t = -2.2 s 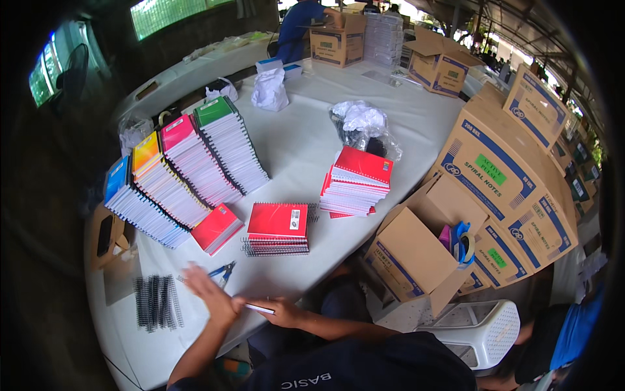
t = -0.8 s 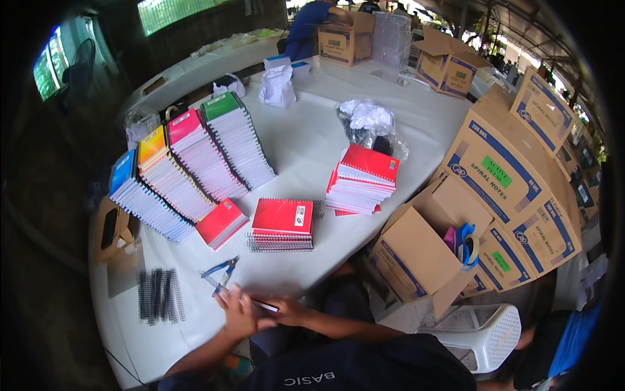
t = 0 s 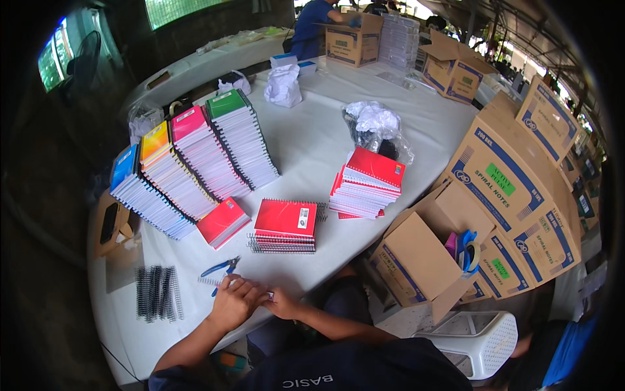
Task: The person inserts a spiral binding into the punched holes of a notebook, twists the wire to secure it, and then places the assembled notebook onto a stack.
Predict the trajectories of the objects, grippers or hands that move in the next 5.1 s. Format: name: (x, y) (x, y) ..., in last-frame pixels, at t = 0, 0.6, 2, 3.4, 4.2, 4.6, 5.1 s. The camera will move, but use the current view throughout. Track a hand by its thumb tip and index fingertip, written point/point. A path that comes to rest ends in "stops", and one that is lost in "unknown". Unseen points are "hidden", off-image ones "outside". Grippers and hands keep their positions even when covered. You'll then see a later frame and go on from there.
black spiral coil: (217, 283) (212, 289) (215, 285) (214, 291) stops

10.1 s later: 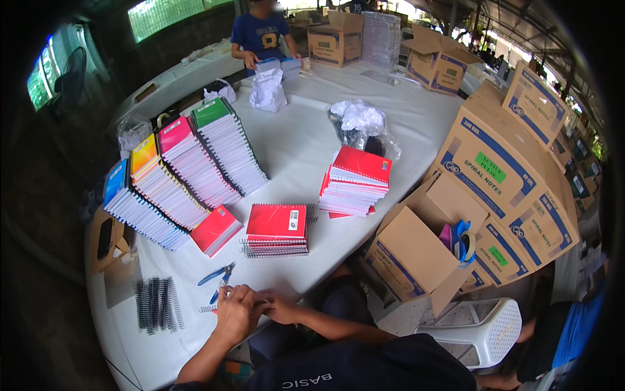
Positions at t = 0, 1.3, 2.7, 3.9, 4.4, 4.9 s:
red notebook: (254, 305) (276, 219) stops
black spiral coil: (217, 309) (269, 236) stops
red notebook: (214, 228) (214, 228) (246, 286) (255, 282) stops
black spiral coil: hidden hidden hidden (224, 288) (225, 285) (212, 280)
left hand: (263, 306)/(260, 299) (232, 222)/(226, 219) (224, 291)/(214, 283) (218, 290)/(221, 296) (223, 288)/(225, 298) (219, 284)/(218, 280)
right hand: (256, 310)/(250, 305) (304, 240)/(320, 213) (258, 292)/(247, 283) (267, 283)/(260, 274) (270, 283)/(262, 275) (266, 287)/(257, 278)

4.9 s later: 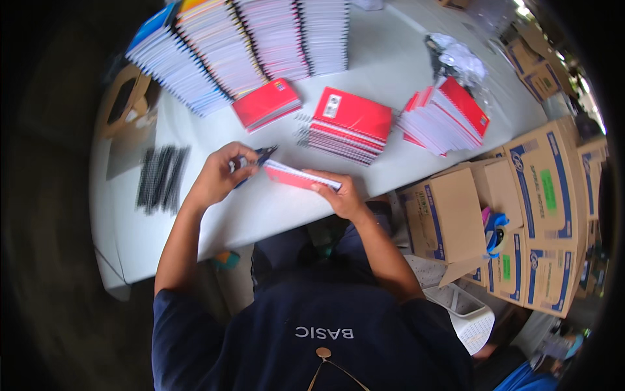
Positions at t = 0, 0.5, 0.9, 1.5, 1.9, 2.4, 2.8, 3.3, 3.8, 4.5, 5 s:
red notebook: (300, 177) (290, 180) (293, 178) (291, 179) (291, 185) (291, 186) (291, 190) (284, 189) (285, 190) (286, 194) (289, 201)
black spiral coil: (248, 161) hidden hidden hidden hidden hidden hidden hidden hidden hidden (258, 188)
left hand: (256, 169)/(255, 163) (245, 167)/(249, 168) (251, 169)/(255, 169) (254, 171)/(254, 174) (251, 175)/(248, 183) (248, 182)/(249, 182) (246, 185)/(250, 179) (255, 183)/(254, 173) (253, 188)/(251, 180) (258, 189)/(260, 178) (263, 196)/(263, 184)
right hand: (312, 187)/(304, 174) (309, 190)/(300, 173) (310, 188)/(300, 172) (310, 187)/(300, 172) (310, 194)/(299, 178) (310, 196)/(298, 181) (310, 201)/(298, 187) (298, 203)/(288, 186) (299, 203)/(289, 186) (300, 208)/(289, 190) (302, 209)/(287, 193)

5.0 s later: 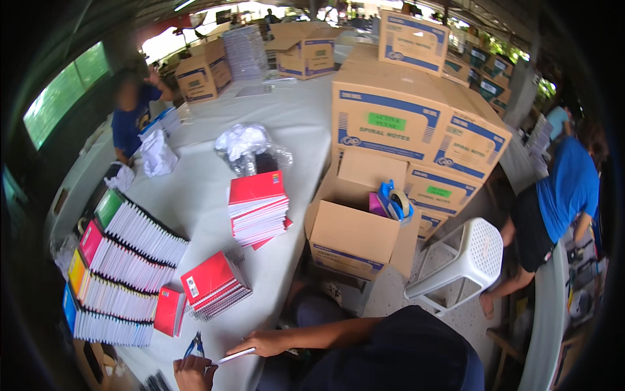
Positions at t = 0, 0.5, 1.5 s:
black spiral coil: (208, 366) (193, 376) hidden
left hand: (216, 367)/(208, 361) (237, 367)/(199, 353) (232, 363)/(183, 367)
right hand: (247, 353)/(227, 353) (251, 354)/(229, 352) (244, 368)/(232, 368)

